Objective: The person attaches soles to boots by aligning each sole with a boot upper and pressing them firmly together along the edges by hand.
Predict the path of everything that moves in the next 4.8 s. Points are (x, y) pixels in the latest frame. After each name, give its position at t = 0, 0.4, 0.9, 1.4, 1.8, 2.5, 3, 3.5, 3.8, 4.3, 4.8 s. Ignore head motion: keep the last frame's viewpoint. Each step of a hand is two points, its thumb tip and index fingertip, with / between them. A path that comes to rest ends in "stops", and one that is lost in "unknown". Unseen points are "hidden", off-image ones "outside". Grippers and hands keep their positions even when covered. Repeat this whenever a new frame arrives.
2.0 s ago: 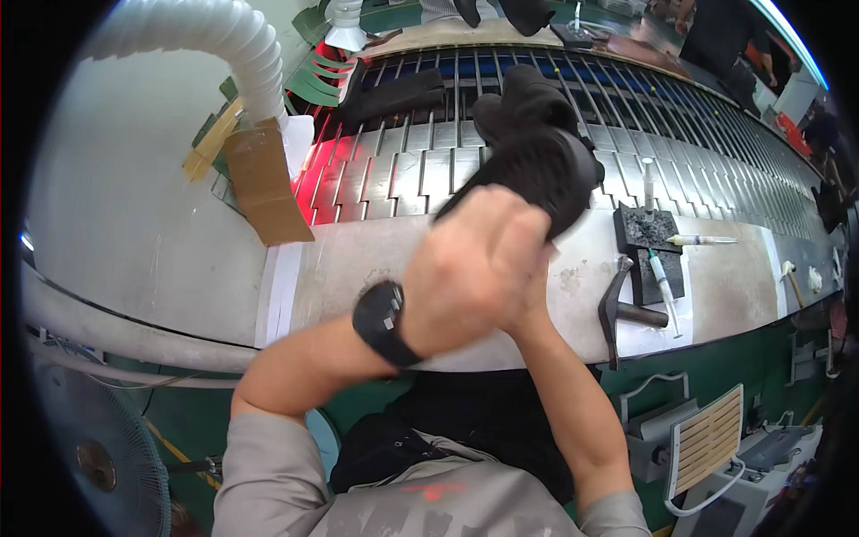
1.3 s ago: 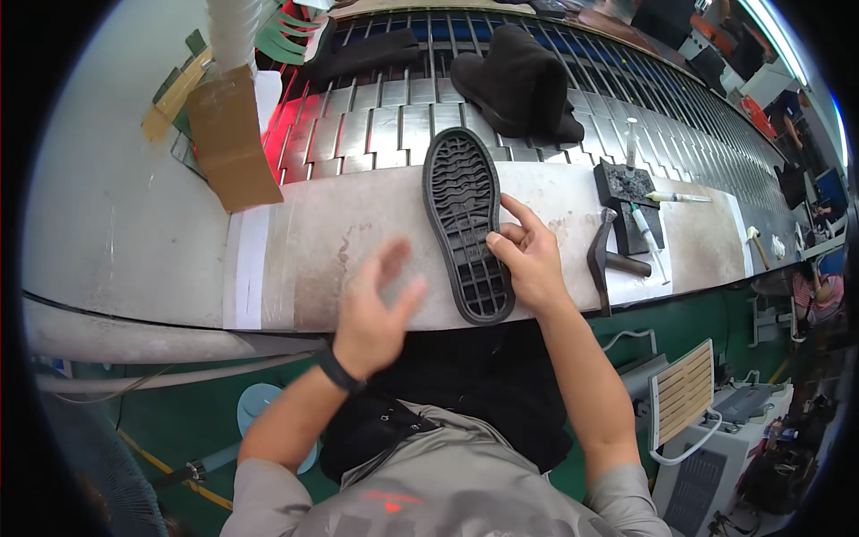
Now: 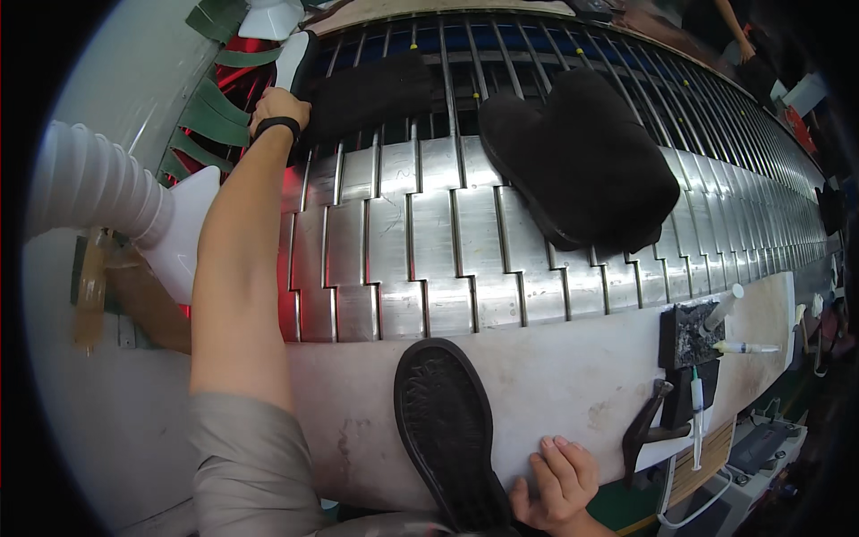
black rubber sole: (452, 436) (452, 436) (452, 436) (452, 436) (452, 436) (452, 436) (443, 445) (428, 529) outside (419, 533) (420, 536)
tall black suede boot upper: (352, 94) (317, 79) outside outside outside outside outside outside outside outside outside
left hand: (304, 101)/(268, 94) (272, 75)/(193, 64) outside outside outside outside/(522, 482) (407, 398)/(416, 369) (383, 529)/(450, 490) outside/(440, 502) outside/(435, 486) (360, 533)/(416, 518)
right hand: (521, 476)/(537, 455) (517, 463)/(528, 454) outside outside (548, 489)/(516, 481) (552, 478)/(521, 476) (573, 510)/(510, 513) (539, 510)/(507, 496) (541, 500)/(509, 482) (542, 504)/(509, 512) (544, 500)/(506, 510)

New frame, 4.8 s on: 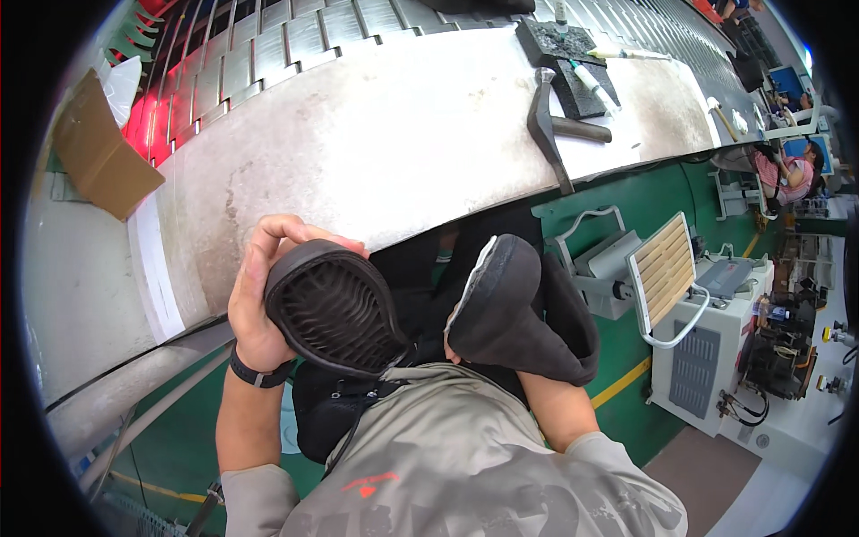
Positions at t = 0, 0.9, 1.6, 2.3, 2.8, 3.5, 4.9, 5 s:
black rubber sole: (336, 309) (347, 264) (369, 273) (380, 264) (370, 257) (393, 233) (440, 231) (440, 236)
tall black suede boot upper: (519, 315) (441, 359) (442, 360) (449, 358) (454, 355) (460, 344) (499, 336) (499, 338)
left hand: (232, 242)/(305, 232) (296, 448)/(373, 176) (369, 421)/(412, 206) (385, 400)/(417, 202) (409, 358)/(410, 194) (390, 272)/(404, 192) (439, 261)/(448, 196) (438, 264)/(446, 200)
right hand: (488, 270)/(449, 296) (425, 340)/(424, 302) (458, 322)/(434, 331) (461, 323)/(434, 321) (437, 320)/(417, 316) (420, 329)/(417, 322) (453, 345)/(421, 341) (454, 347)/(422, 342)

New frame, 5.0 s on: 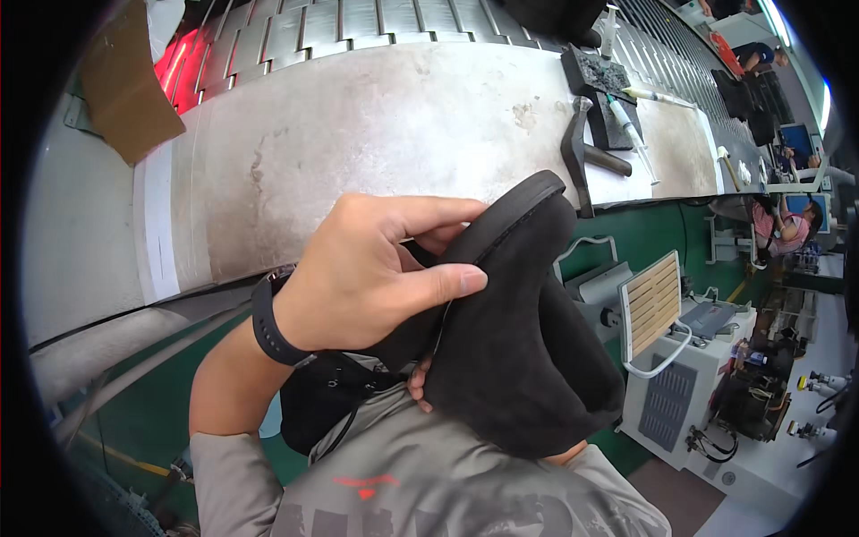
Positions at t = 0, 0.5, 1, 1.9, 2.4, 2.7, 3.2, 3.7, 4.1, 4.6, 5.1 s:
black rubber sole: (470, 244) (473, 244) (509, 158) (530, 29) (542, 39) (519, 47) (483, 43) (455, 43) (459, 54) (472, 46) (466, 30)
tall black suede boot upper: (510, 349) (504, 343) (494, 340) (458, 75) (462, 68) (459, 74) (422, 98) (406, 122) (402, 125) (413, 94) (411, 76)
left hand: (472, 270)/(486, 211) (473, 277)/(480, 222) (519, 287)/(514, 67) (467, 135)/(418, 12) (467, 137)/(411, 9) (469, 132)/(408, 11) (443, 104)/(390, 4) (422, 97)/(379, 13) (414, 99)/(374, 18) (426, 112)/(368, 10) (424, 120)/(364, 7)
right hand: (460, 353)/(425, 345) (477, 346)/(443, 330) (480, 349)/(476, 303) outside outside outside (460, 47)/outside (439, 55)/(450, 7) (456, 29)/(460, 17) outside outside/(469, 2)

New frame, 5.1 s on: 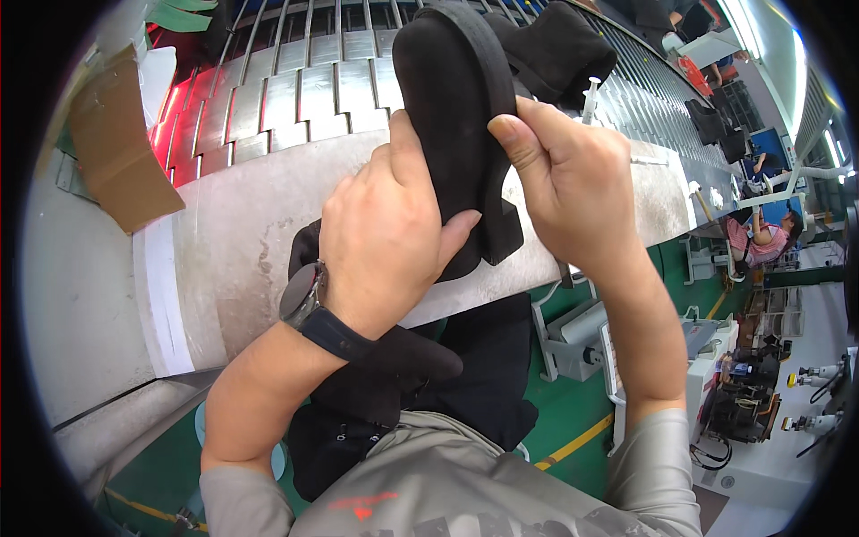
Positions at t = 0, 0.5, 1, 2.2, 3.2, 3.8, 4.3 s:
black rubber sole: (502, 141) (525, 145) (554, 147) (432, 213) (461, 181) (453, 177) (445, 178)
tall black suede boot upper: (454, 181) (468, 179) (486, 182) (319, 297) (363, 223) (360, 220) (353, 215)
left hand: (454, 211)/(408, 102) (463, 227)/(422, 110) (473, 242)/(433, 127) (313, 266)/(275, 151) (402, 153)/(334, 82) (397, 142)/(326, 89) (383, 137)/(316, 92)
right hand: (491, 112)/(508, 114) (527, 57)/(517, 106) (536, 12)/(568, 118) (498, 347)/(527, 252) (484, 199)/(463, 222) (438, 268)/(467, 190) (445, 291)/(454, 197)

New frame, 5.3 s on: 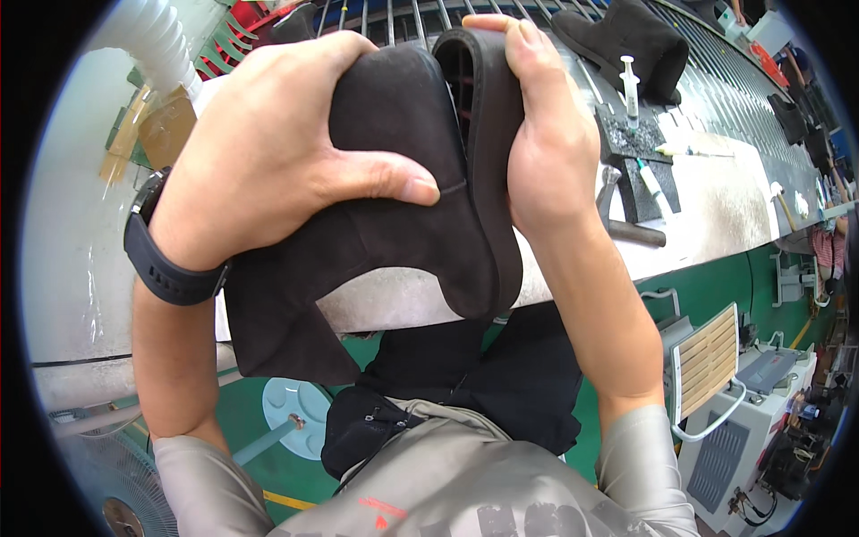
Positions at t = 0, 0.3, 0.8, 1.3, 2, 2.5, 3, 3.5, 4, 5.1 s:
black rubber sole: (491, 175) (508, 165) (485, 169) (515, 227) (496, 420) (497, 436) (493, 259) (507, 262) (512, 255) (518, 252)
tall black suede boot upper: (383, 222) (368, 222) (385, 214) (435, 239) (422, 425) (401, 391) (401, 288) (448, 296) (460, 292) (481, 272)
left hand: (401, 176)/(366, 56) (415, 186)/(371, 56) (409, 212)/(361, 67) (421, 312)/(396, 116) (427, 456)/(394, 363) (404, 438)/(408, 383) (443, 351)/(451, 301) (454, 348)/(431, 204) (463, 347)/(440, 199) (503, 313)/(454, 185)
right hand: (525, 30)/(470, 19) (574, 49)/(506, 25) (487, 43)/(471, 34) (545, 165)/(522, 71) (558, 515)/(485, 399) (550, 524)/(495, 460) (510, 341)/(516, 270) (517, 315)/(521, 286) (517, 310)/(528, 286) (506, 228)/(527, 239)

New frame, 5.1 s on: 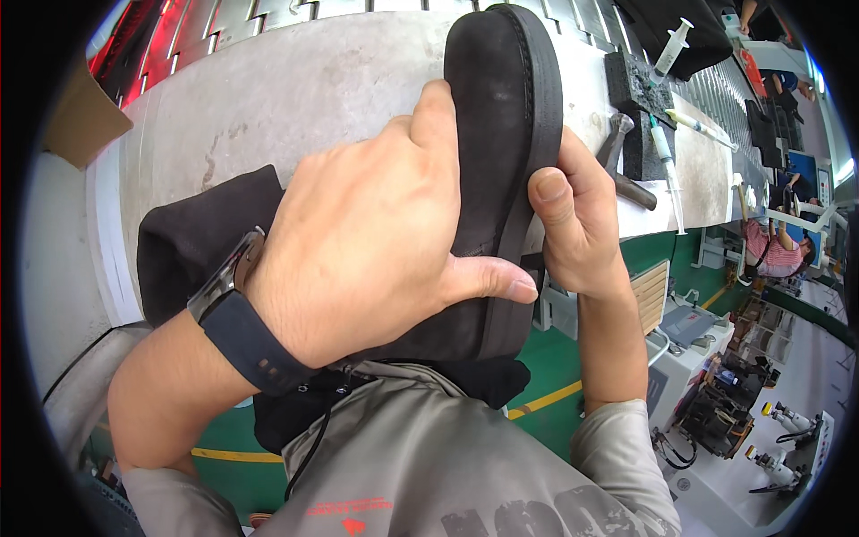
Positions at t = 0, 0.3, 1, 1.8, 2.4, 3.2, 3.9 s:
black rubber sole: (529, 201) (523, 192) (515, 182) (579, 124) (738, 358) (541, 139) (532, 117)
tall black suede boot upper: (470, 222) (470, 213) (445, 234) (476, 161) (655, 345) (346, 104) (354, 87)
left hand: (495, 282)/(445, 87) (516, 249)/(438, 98) (503, 194)/(434, 88) (522, 179)/outside (539, 291)/(594, 144) (473, 196)/(503, 108) (477, 209)/(500, 121)
right hand: (525, 168)/(527, 180) (515, 129)/(538, 135) outside (659, 139)/(584, 90) unknown

